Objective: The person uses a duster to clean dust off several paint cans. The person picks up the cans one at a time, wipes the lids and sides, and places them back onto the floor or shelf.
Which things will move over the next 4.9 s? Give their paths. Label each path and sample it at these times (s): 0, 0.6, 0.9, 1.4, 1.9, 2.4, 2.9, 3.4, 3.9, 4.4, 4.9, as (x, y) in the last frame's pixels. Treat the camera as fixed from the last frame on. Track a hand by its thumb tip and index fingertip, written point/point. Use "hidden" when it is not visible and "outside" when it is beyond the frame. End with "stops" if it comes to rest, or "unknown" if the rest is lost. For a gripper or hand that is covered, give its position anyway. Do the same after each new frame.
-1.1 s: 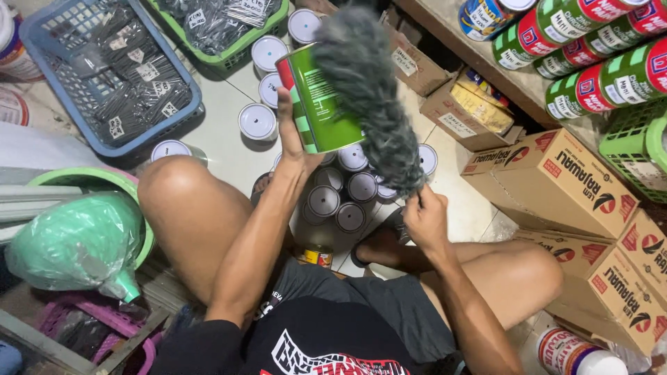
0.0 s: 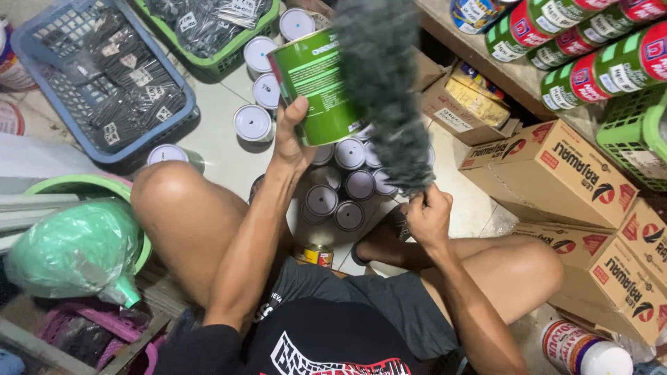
green and red paint can: (318, 89) (298, 82) (306, 82) (304, 91) (310, 96) (307, 99) (296, 102) (302, 102) (308, 83) (314, 80) (303, 72)
gray fluffy duster: (388, 96) (369, 107) (372, 101) (370, 99) (409, 88) (390, 94) (360, 103) (363, 104) (372, 98) (315, 161) (331, 147)
left hand: (303, 96)/(306, 69) (264, 90)/(294, 70) (263, 91)/(293, 65) (258, 88)/(296, 66) (263, 89)/(306, 68) (253, 94)/(308, 68) (251, 85)/(299, 71) (256, 92)/(299, 68) (257, 85)/(302, 65) (270, 76)/(335, 70) (248, 79)/(321, 67)
right hand: (412, 191)/(407, 201) (405, 186)/(400, 194) (403, 186)/(402, 196) (410, 188)/(402, 196) (421, 192)/(415, 201) (419, 195)/(412, 204) (409, 198)/(405, 207) (408, 199)/(400, 208) (405, 191)/(400, 203) (392, 205)/(395, 217) (404, 194)/(405, 201)

